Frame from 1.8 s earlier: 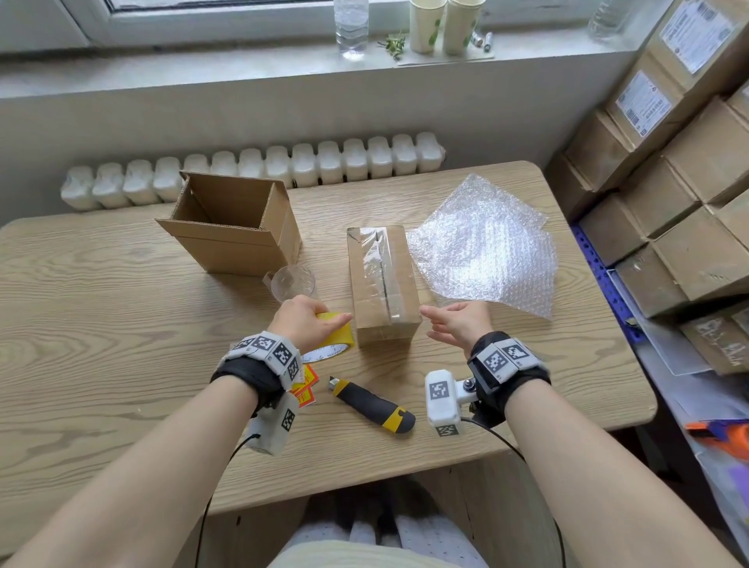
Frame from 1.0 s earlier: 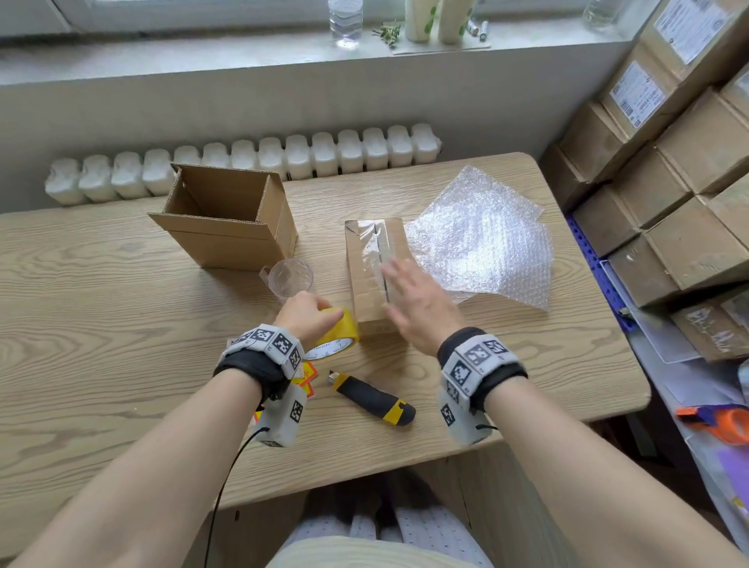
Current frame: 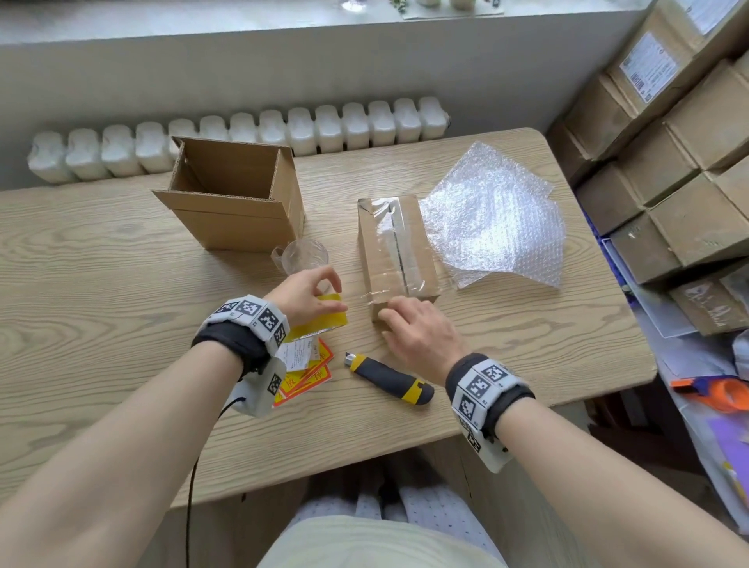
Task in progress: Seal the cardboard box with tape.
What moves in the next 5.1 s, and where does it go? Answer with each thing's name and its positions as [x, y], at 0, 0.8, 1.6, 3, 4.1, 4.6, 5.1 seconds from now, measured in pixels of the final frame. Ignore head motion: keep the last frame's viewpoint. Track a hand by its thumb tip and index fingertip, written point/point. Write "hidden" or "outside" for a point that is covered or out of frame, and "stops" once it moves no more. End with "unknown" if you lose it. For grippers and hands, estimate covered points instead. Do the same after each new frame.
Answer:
yellow tape roll: [321, 319] [324, 322] [334, 319] [323, 325] [328, 322] [325, 312] [336, 331]
black and yellow utility knife: [390, 378] [386, 384] [378, 356] [448, 291] [476, 317] stops
left hand: [349, 306]/[340, 294] [347, 302]/[344, 297] [351, 293]/[348, 297] [345, 299]/[342, 302] [340, 309]/[333, 309] [350, 332]/[347, 313] [326, 315]/[333, 309]
right hand: [389, 329]/[385, 315] [384, 396]/[383, 373] [371, 339]/[368, 339] [445, 311]/[451, 289] [414, 270]/[399, 241] [440, 267]/[426, 248] [464, 291]/[448, 266]

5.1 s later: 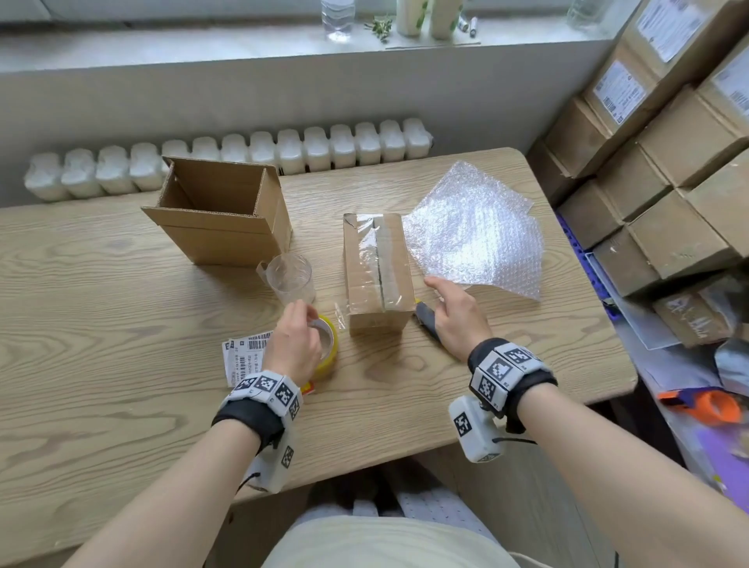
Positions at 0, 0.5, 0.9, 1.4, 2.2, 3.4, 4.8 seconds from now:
yellow tape roll: [318, 343] [303, 341] [303, 341] [303, 341] [303, 341] [303, 341] [298, 325]
left hand: [307, 327]/[314, 321] [350, 326]/[352, 301] [330, 320]/[341, 297] [351, 319]/[354, 309] [366, 322]/[358, 306] [354, 332]/[353, 315] [292, 333]/[295, 329]
right hand: [441, 303]/[426, 279] [422, 338]/[415, 295] [439, 319]/[429, 295] [410, 313]/[408, 307] [402, 328]/[406, 304] [411, 317]/[405, 316] [314, 325]/[315, 299]

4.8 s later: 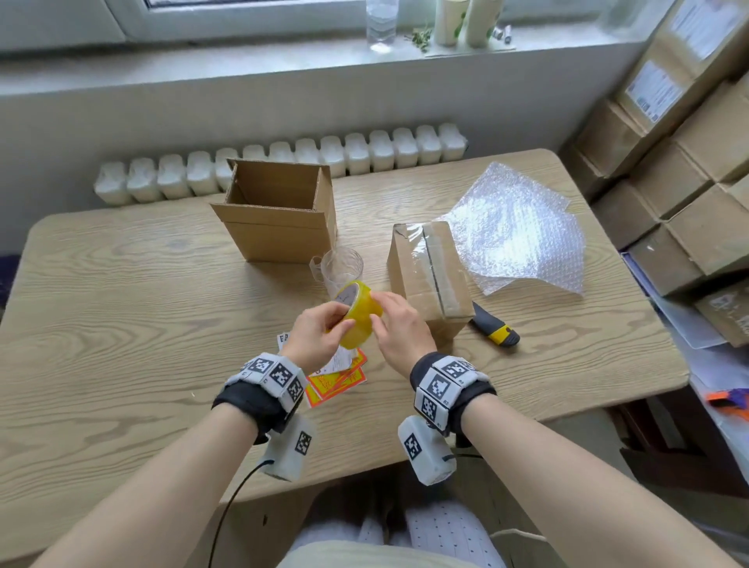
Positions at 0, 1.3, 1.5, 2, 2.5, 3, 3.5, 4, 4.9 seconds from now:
yellow tape roll: [356, 314] [406, 221] [406, 215] [404, 217] [409, 223] [401, 220] [404, 230] [409, 219] [420, 199]
left hand: [352, 321]/[353, 317] [397, 217]/[412, 202] [399, 209]/[412, 198] [393, 207]/[403, 195] [402, 210]/[413, 201] [393, 209]/[402, 196] [400, 215]/[410, 208] [394, 219]/[406, 206] [424, 224]/[418, 215]
right hand: [373, 313]/[371, 289] [426, 189]/[420, 192] [432, 182]/[433, 196] [428, 185]/[417, 190] [442, 200]/[446, 203] [441, 185]/[437, 185] [449, 216]/[449, 214] [442, 190]/[438, 192] [424, 209]/[412, 192]

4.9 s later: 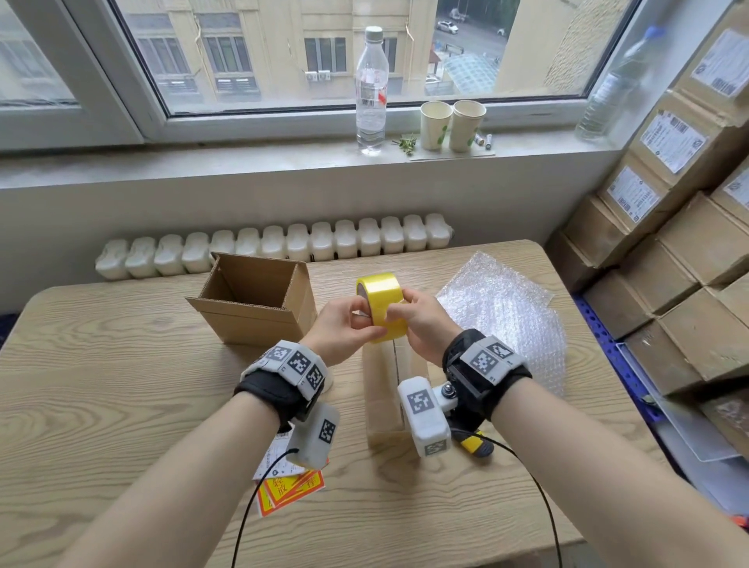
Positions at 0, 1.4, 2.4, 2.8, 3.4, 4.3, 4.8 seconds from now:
yellow tape roll: [382, 306] [378, 293] [377, 299] [377, 310] [377, 319] [368, 325] [360, 338]
left hand: [383, 331]/[379, 321] [387, 326]/[382, 312] [383, 320]/[376, 311] [388, 326]/[378, 320] [379, 324]/[377, 320] [370, 321]/[363, 319] [371, 331]/[357, 336]
right hand: [384, 318]/[374, 298] [399, 289]/[396, 289] [403, 292]/[396, 279] [425, 323]/[416, 313] [399, 305]/[398, 308] [384, 314]/[389, 314] [390, 301]/[393, 301]

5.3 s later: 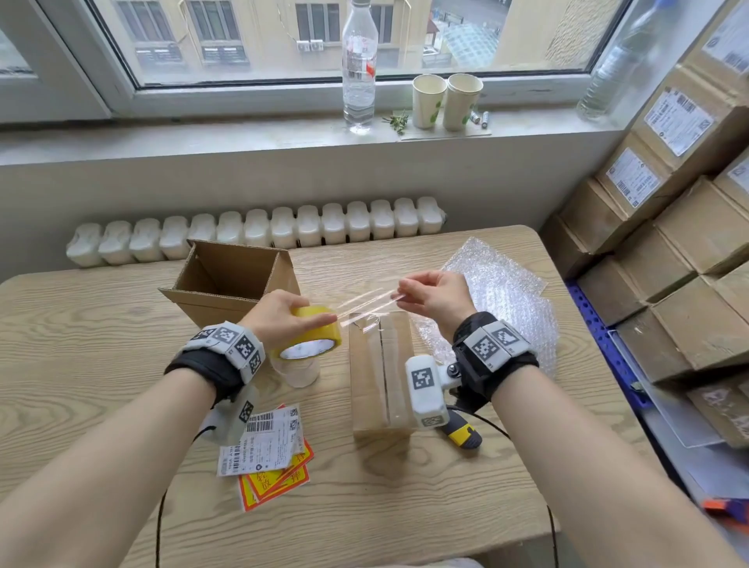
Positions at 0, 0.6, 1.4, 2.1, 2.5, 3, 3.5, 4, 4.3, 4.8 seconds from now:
yellow tape roll: [308, 333] [330, 311] [332, 317] [342, 319] [339, 320] [332, 320] [334, 326] [321, 323] stops
black and yellow utility knife: [459, 429] [459, 429] [459, 429] [459, 429] [459, 429] [459, 429] [459, 429] [459, 429] [446, 410] [466, 383]
left hand: [336, 312]/[319, 329] [349, 305]/[333, 306] [358, 313]/[331, 315] [372, 317]/[341, 317] [346, 309]/[342, 305] [345, 308]/[342, 305] [345, 317]/[347, 305] [338, 309]/[345, 306] [343, 308]/[343, 306] [346, 306]/[345, 305]
right hand: [401, 284]/[401, 285] [413, 309]/[419, 308] [389, 309]/[412, 318] [398, 325]/[435, 305] [366, 351]/[411, 290] [356, 362]/[397, 298] [364, 359]/[411, 292] [448, 375]/[447, 377] [432, 410]/[447, 392] [449, 384]/[459, 385]

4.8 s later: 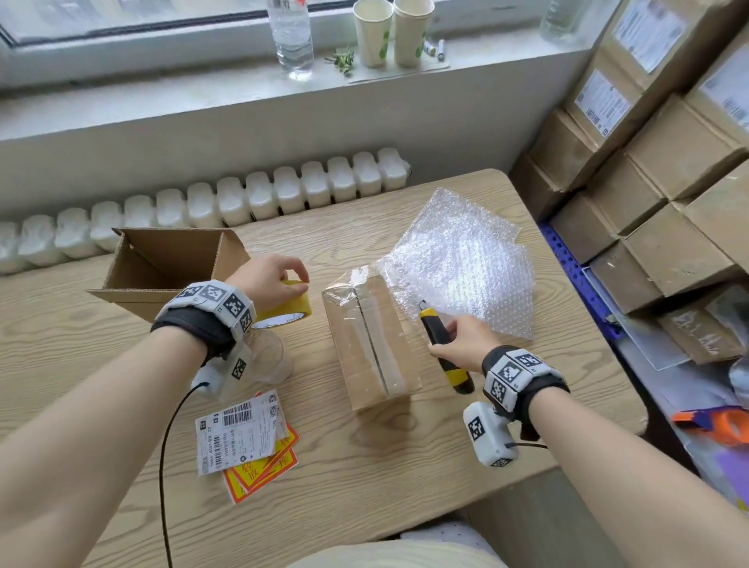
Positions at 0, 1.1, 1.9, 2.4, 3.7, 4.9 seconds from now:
black and yellow utility knife: [445, 348] [292, 327] [282, 334] [281, 350] [411, 307] [414, 334]
left hand: [309, 284]/[309, 282] [302, 284]/[299, 287] [302, 287]/[302, 288] [300, 288]/[301, 289] [293, 292]/[288, 291] [300, 331]/[294, 322]
right hand: [428, 350]/[439, 349] [326, 326]/[318, 329] [315, 329]/[314, 333] [315, 339]/[313, 345] [413, 309]/[415, 297] [405, 327]/[412, 316]

